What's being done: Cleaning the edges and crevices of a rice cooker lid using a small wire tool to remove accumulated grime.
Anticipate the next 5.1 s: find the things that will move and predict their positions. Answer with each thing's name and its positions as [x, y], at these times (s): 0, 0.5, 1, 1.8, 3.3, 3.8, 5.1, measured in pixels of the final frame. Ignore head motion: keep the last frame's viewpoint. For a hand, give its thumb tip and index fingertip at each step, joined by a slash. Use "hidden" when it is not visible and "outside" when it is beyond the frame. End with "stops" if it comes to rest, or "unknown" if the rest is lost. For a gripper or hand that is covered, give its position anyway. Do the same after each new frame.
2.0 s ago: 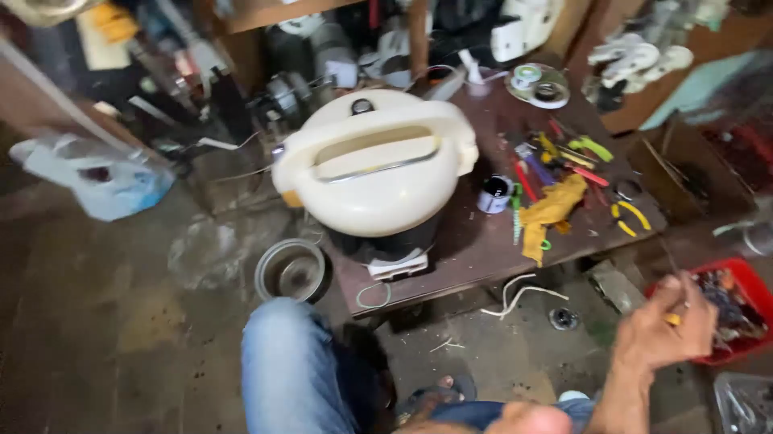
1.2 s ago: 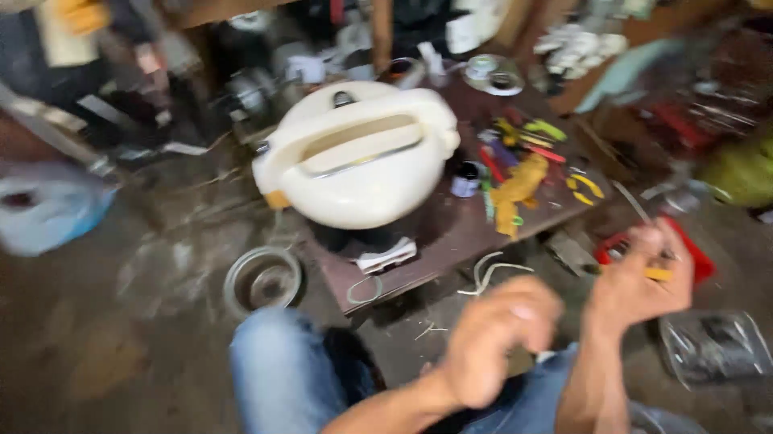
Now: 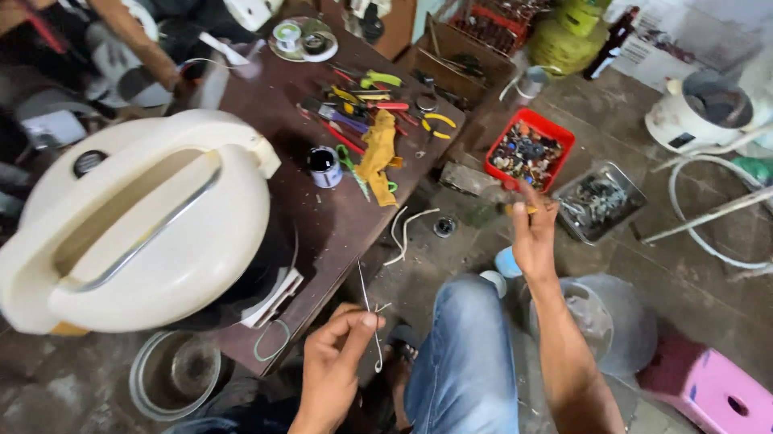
cream and black rice cooker: [147, 229] [147, 229] [147, 229] [147, 229] [158, 233] [162, 241] [144, 250]
thin wire tool with looped end: [370, 316] [388, 312] [387, 310] [369, 308] [499, 312] [540, 327] [408, 310]
small yellow-handled brush: [517, 209] [458, 223] [461, 228] stops
left hand: [372, 324]/[384, 330] [394, 332]/[399, 340] [394, 330]/[397, 336] [373, 315]/[383, 314] [48, 172]/[69, 166] [43, 181]/[63, 166] [156, 220]/[146, 238]
right hand: [516, 211]/[515, 191] [475, 241]/[473, 238] [469, 228]/[471, 227] [456, 272]/[467, 256] [496, 330]/[502, 320] [537, 344]/[542, 327] [409, 332]/[406, 319]

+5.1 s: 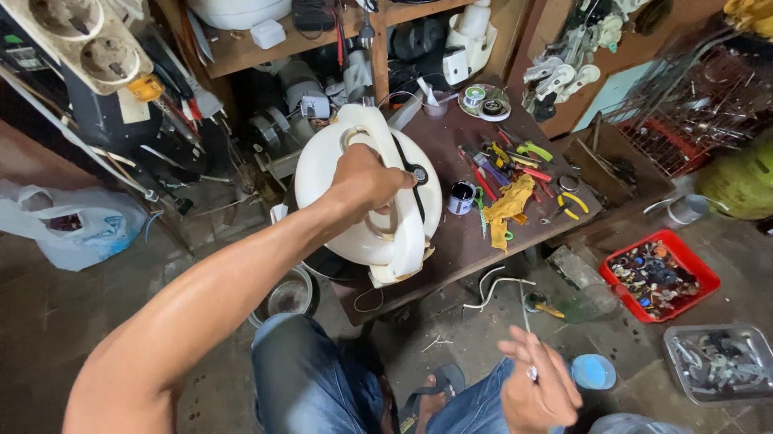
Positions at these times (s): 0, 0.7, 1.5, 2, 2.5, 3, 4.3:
cream and black rice cooker: [362, 198] [355, 197] [362, 185] [362, 195] [364, 196] [360, 200] [380, 194]
thin wire tool with looped end: [528, 332] [445, 185] [433, 195] [543, 222] [571, 267] [567, 271] [493, 179]
left hand: [410, 182]/[395, 190] [397, 182]/[384, 186] [328, 180]/[322, 163] [342, 197]/[335, 176] [341, 196]/[337, 176] [333, 201]/[333, 178] [360, 196]/[356, 173]
right hand: [519, 350]/[525, 336] [384, 232]/[412, 209] [389, 231]/[412, 205] [493, 256]/[526, 226] [561, 282]/[570, 269] [575, 285]/[580, 274] [497, 183]/[497, 174]

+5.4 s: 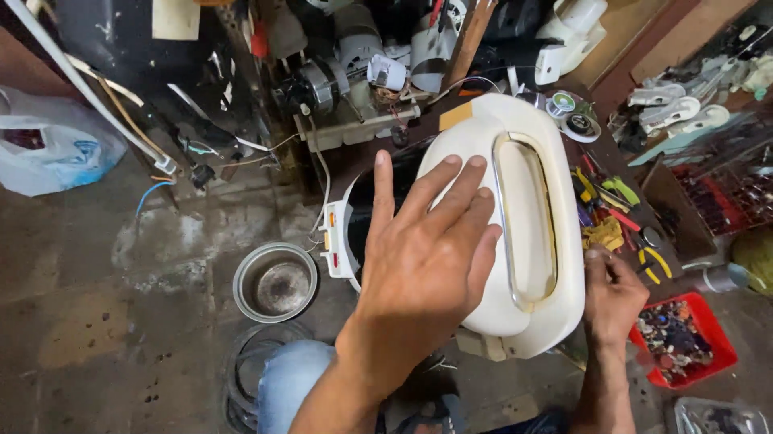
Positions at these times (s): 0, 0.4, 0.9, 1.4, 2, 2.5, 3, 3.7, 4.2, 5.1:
cream and black rice cooker: [473, 227] [448, 240] [425, 259] [425, 255] [428, 254] stops
thin wire tool with looped end: [624, 234] [635, 238] [635, 179] [626, 169] [628, 171] [627, 168] [626, 162] [630, 168] [630, 170] [630, 163]
left hand: [493, 235]/[488, 201] [477, 245]/[472, 206] [485, 257]/[476, 209] [488, 260]/[477, 213] stops
right hand: [597, 254]/[598, 247] [664, 255]/[648, 249] [686, 193]/[672, 186] [663, 173]/[648, 170] [660, 179]/[648, 172] [658, 175]/[647, 167] [654, 169]/[642, 161] [660, 175]/[649, 170] [663, 176]/[651, 171] [658, 168]/[648, 159]

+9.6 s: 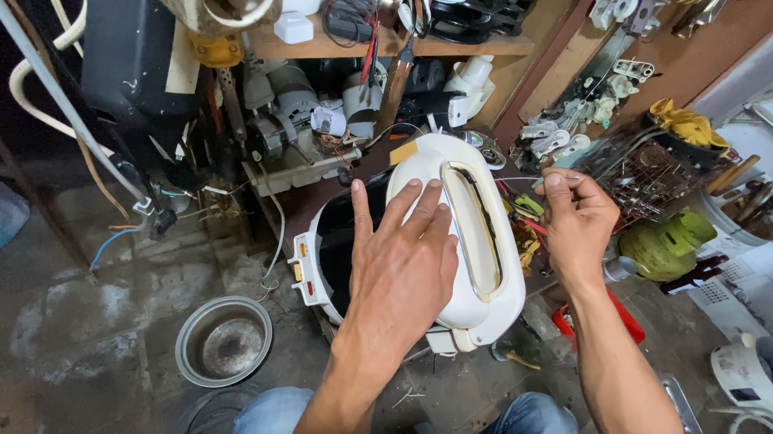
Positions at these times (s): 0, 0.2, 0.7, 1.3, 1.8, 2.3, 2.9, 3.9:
cream and black rice cooker: [414, 242] [415, 243] [417, 242] [459, 231] [485, 237] [468, 237] [439, 244] [427, 247]
thin wire tool with looped end: [535, 178] [535, 177] [538, 181] [571, 224] [512, 238] [502, 239] [530, 271] [552, 212]
left hand: [452, 243]/[442, 213] [452, 242]/[443, 213] [454, 243]/[445, 215] [446, 240]/[445, 213] [459, 246]/[457, 217] [468, 246]/[465, 218] [468, 250]/[461, 219] [473, 256]/[463, 226]
right hand: [554, 178]/[547, 176] [554, 178]/[547, 175] [560, 181]/[551, 180] [573, 227]/[568, 221] [518, 242]/[516, 241] [511, 245]/[509, 240] [551, 254]/[543, 252] [571, 210]/[562, 211]

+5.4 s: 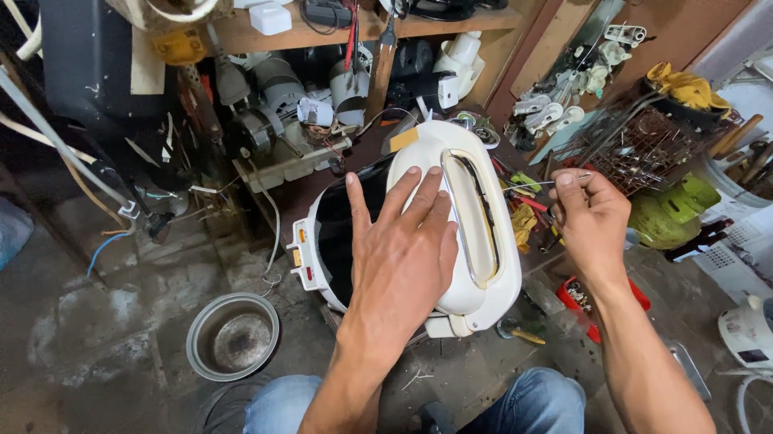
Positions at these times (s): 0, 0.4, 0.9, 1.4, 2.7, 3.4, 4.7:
thin wire tool with looped end: [543, 182] [544, 179] [543, 171] [541, 165] [541, 170] [545, 182] [539, 169]
right hand: [564, 179]/[556, 179] [563, 174]/[555, 175] [560, 166]/[552, 169] [558, 162]/[550, 163] [559, 167]/[552, 165] [559, 178]/[554, 176] [555, 166]/[550, 163]

